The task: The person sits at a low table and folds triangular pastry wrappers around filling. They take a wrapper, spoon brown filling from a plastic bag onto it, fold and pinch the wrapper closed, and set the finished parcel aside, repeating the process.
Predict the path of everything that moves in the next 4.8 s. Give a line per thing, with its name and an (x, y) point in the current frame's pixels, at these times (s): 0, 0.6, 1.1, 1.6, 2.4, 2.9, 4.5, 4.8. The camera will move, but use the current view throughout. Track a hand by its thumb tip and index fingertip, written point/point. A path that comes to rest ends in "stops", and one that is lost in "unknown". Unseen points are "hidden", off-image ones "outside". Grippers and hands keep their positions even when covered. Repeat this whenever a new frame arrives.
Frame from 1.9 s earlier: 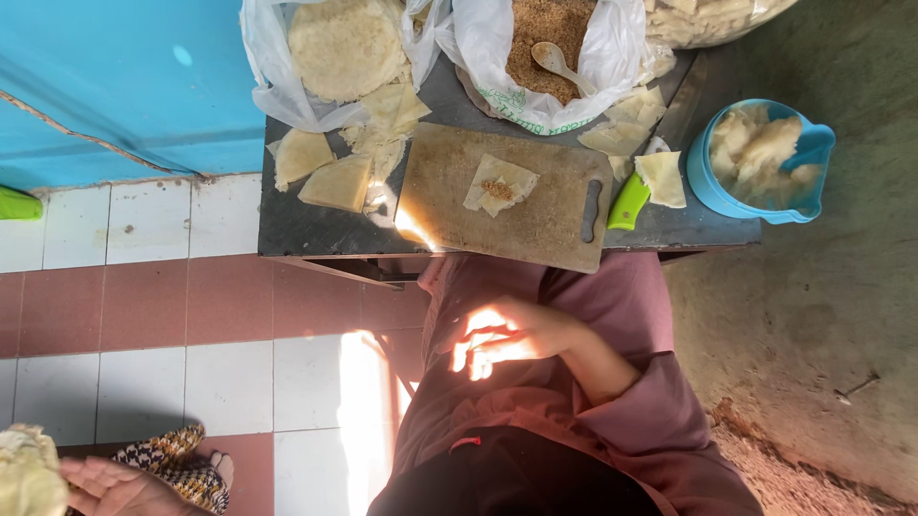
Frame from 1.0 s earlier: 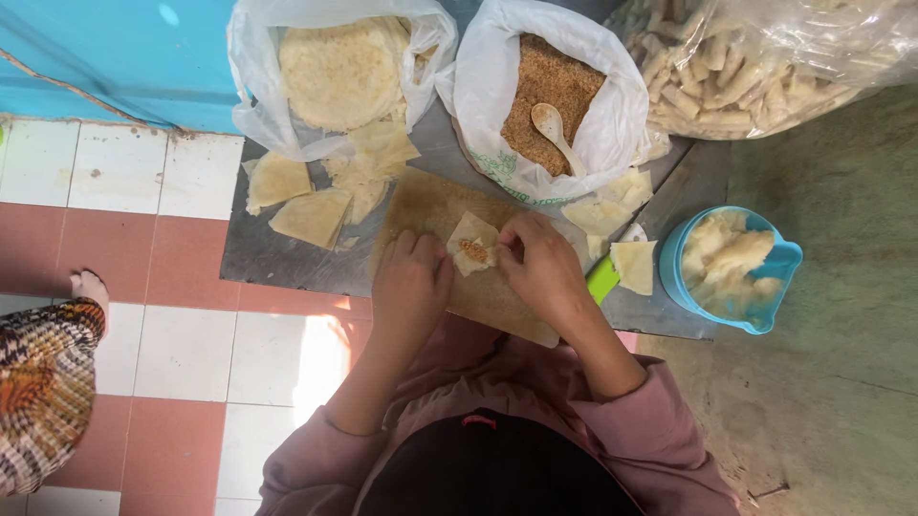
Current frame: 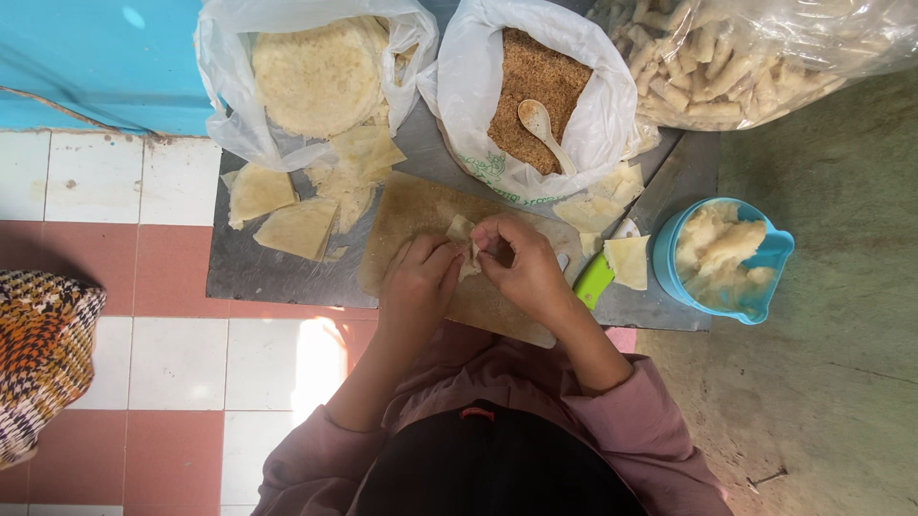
pastry wrapper with brown filling: (465, 244) (472, 246) (467, 246) (462, 245) (464, 238) (463, 235) (459, 229) (452, 226)
left hand: (460, 259)/(455, 247) (454, 258)/(448, 250) (452, 259)/(449, 251) (450, 264)/(450, 255) (453, 250)/(444, 245) (443, 255)/(439, 247) (430, 250)/(437, 212) (414, 241)/(418, 196)
right hand: (479, 257)/(478, 234) (495, 249)/(502, 233) (480, 249)/(473, 236) (468, 263)/(464, 249) (469, 255)/(474, 249) (468, 256)/(466, 243) (472, 237)/(456, 204) (461, 232)/(450, 207)

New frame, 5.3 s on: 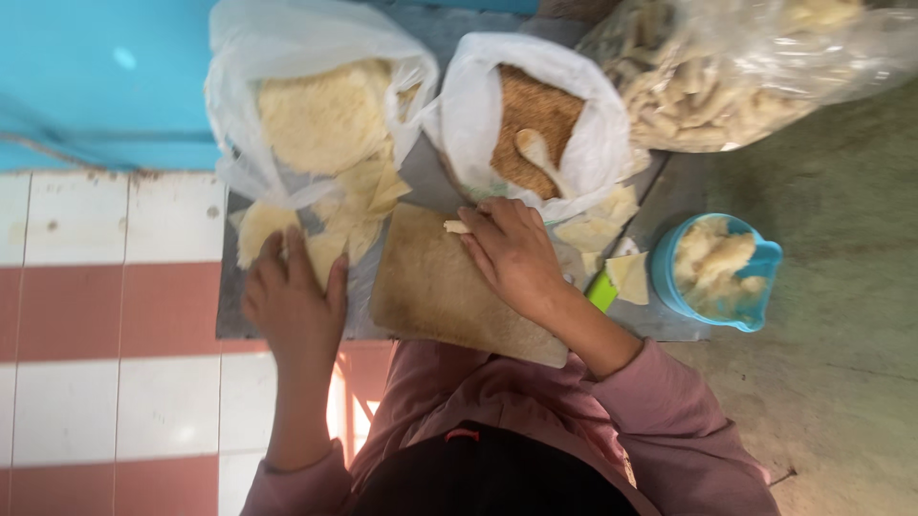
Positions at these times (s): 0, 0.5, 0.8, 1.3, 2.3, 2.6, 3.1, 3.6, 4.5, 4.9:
small stack of triangular wrappers: (324, 251) (324, 251) (324, 251) (287, 269) (453, 262) (476, 263) (504, 264) (450, 233) stops
triangular pastry wrapper: hidden hidden hidden hidden hidden hidden (429, 262) (448, 287) (507, 294) (499, 307)
left hand: (343, 260)/(292, 227) (314, 280)/(298, 256) (277, 280)/(267, 262) (266, 286)/(250, 280) (442, 276)/(440, 268) (455, 275)/(459, 269) (421, 274)/(420, 260) (449, 316)/(439, 267) (512, 293)/(515, 273) (489, 301)/(487, 282)

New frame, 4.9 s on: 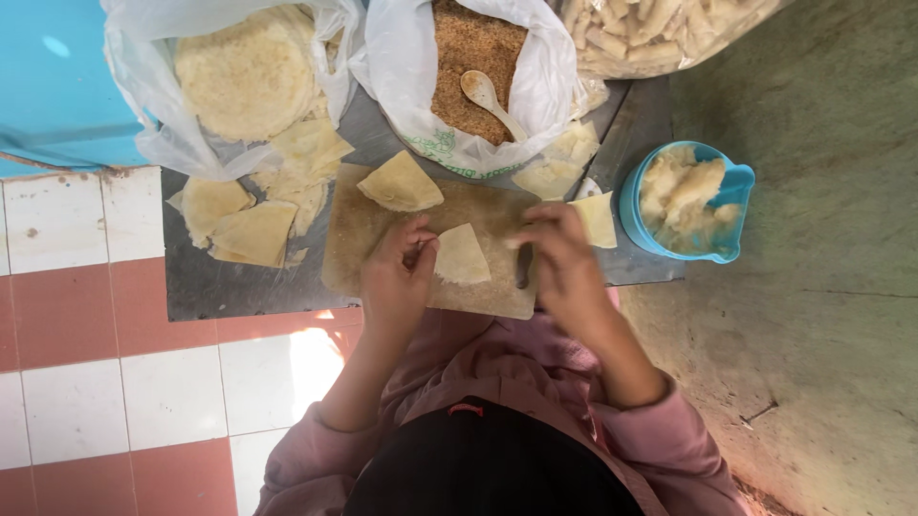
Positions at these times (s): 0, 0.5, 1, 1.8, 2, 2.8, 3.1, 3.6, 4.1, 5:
white plastic spoon: (489, 100) (489, 100) (489, 100) (486, 103) (467, 78) (478, 74) (500, 93) (508, 175) (469, 246) (426, 176)
left hand: (437, 245)/(433, 225) (422, 244)/(412, 233) (486, 253)/(477, 249) (426, 247)/(421, 244) (417, 243)/(415, 238) (421, 235)/(416, 227) (424, 239)/(419, 236) (422, 250)/(417, 245) (423, 254)/(420, 247) (434, 249)/(431, 238)
right hand: (548, 254)/(521, 240) (487, 256)/(454, 214) (609, 246)/(595, 209) (506, 150)/(518, 131) (488, 111)/(495, 96) (524, 55)/(512, 55) (549, 81)/(536, 80) (573, 160)/(558, 157) (509, 275)/(502, 266) (471, 244)/(485, 239)

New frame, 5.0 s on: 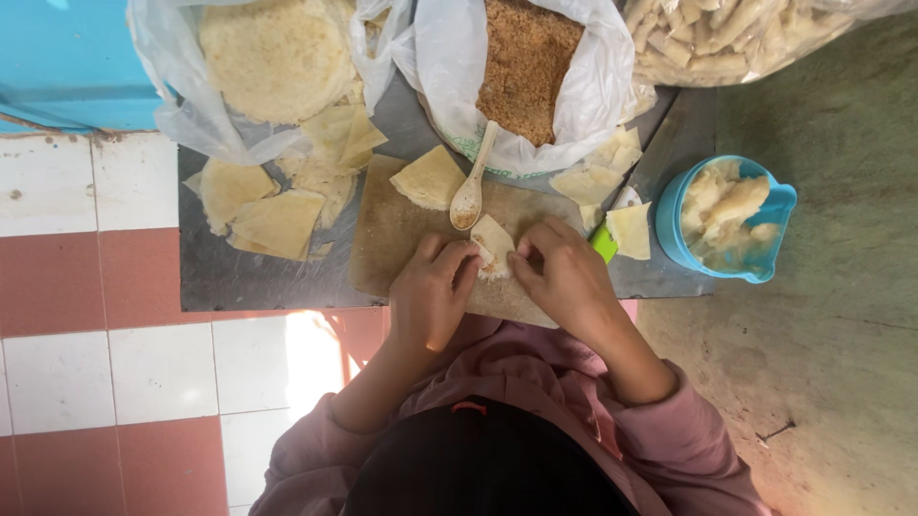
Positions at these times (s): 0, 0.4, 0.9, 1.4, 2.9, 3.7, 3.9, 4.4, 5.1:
white plastic spoon: (473, 186) (473, 186) (473, 186) (454, 187) (536, 59) stops
left hand: (477, 261)/(474, 250) (479, 259)/(472, 247) (474, 269)/(482, 253) (453, 279)/(477, 257) (484, 261)/(481, 255) (478, 265)/(471, 256) (475, 245)/(467, 243) (480, 253)/(467, 247) (466, 240)/(463, 224)
right hand: (514, 258)/(529, 254) (501, 254)/(503, 238) (506, 271)/(500, 251) (483, 176)/(477, 162) (500, 271)/(505, 257) (499, 270)/(497, 252) (498, 252)/(505, 246) (494, 258)/(501, 240) (488, 252)/(491, 232)

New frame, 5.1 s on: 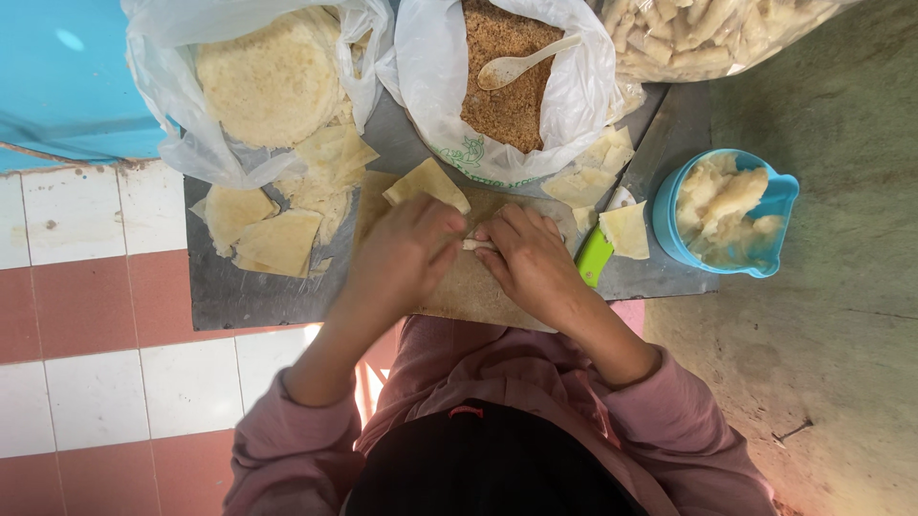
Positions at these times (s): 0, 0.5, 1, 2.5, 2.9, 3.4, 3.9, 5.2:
triangular pastry wrapper: hidden hidden hidden hidden hidden hidden (395, 205) (548, 252)
left hand: (457, 246)/(454, 230) (471, 257)/(473, 244) (462, 260)/(477, 235) (401, 211)/(396, 192) (402, 221)/(394, 190) (410, 215)/(400, 197) (373, 216)/(363, 215) (534, 274)/(536, 243)
right hand: (481, 257)/(483, 237) (485, 261)/(483, 242) (492, 259)/(497, 238) (728, 9)/outside (420, 207)/(418, 193) (432, 196)/(430, 197) (473, 159)/(465, 160) (686, 276)/(695, 265)

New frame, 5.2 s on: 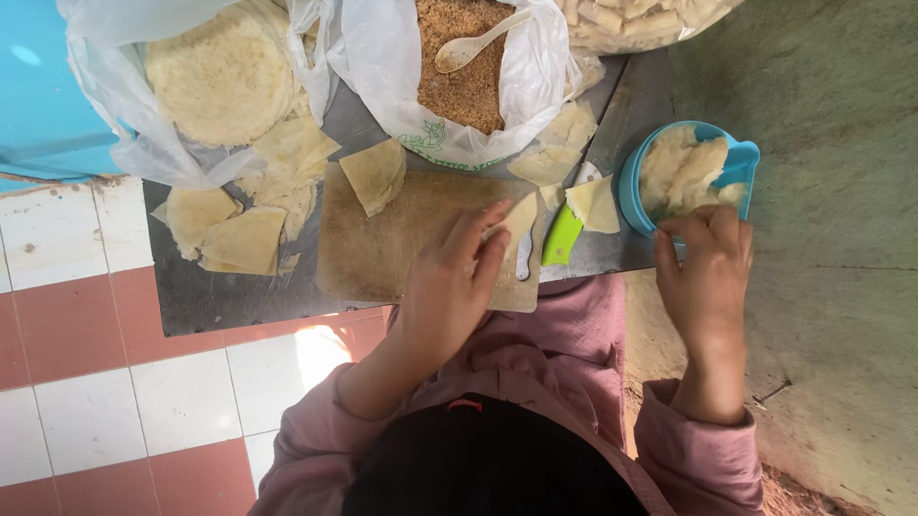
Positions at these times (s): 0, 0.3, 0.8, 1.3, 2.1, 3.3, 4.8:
triangular pastry wrapper: (515, 222) (467, 241) (456, 239) (462, 238) (447, 227) stops
white plastic spoon: (473, 44) (473, 44) (473, 44) (473, 44) (452, 43) (499, 106) (446, 49)
left hand: (498, 242)/(497, 211) (441, 243)/(434, 215) (425, 244)/(412, 236) (442, 225)/(434, 223) (413, 223)/(405, 204) (413, 241)/(405, 213) (422, 242)/(407, 201)
right hand: (656, 238)/(663, 226) (611, 246)/(613, 221) (493, 246)/(455, 198) (529, 204)/(501, 175) (478, 31)/(474, 33) (531, 93)/(529, 95) (473, 99)/(458, 71)

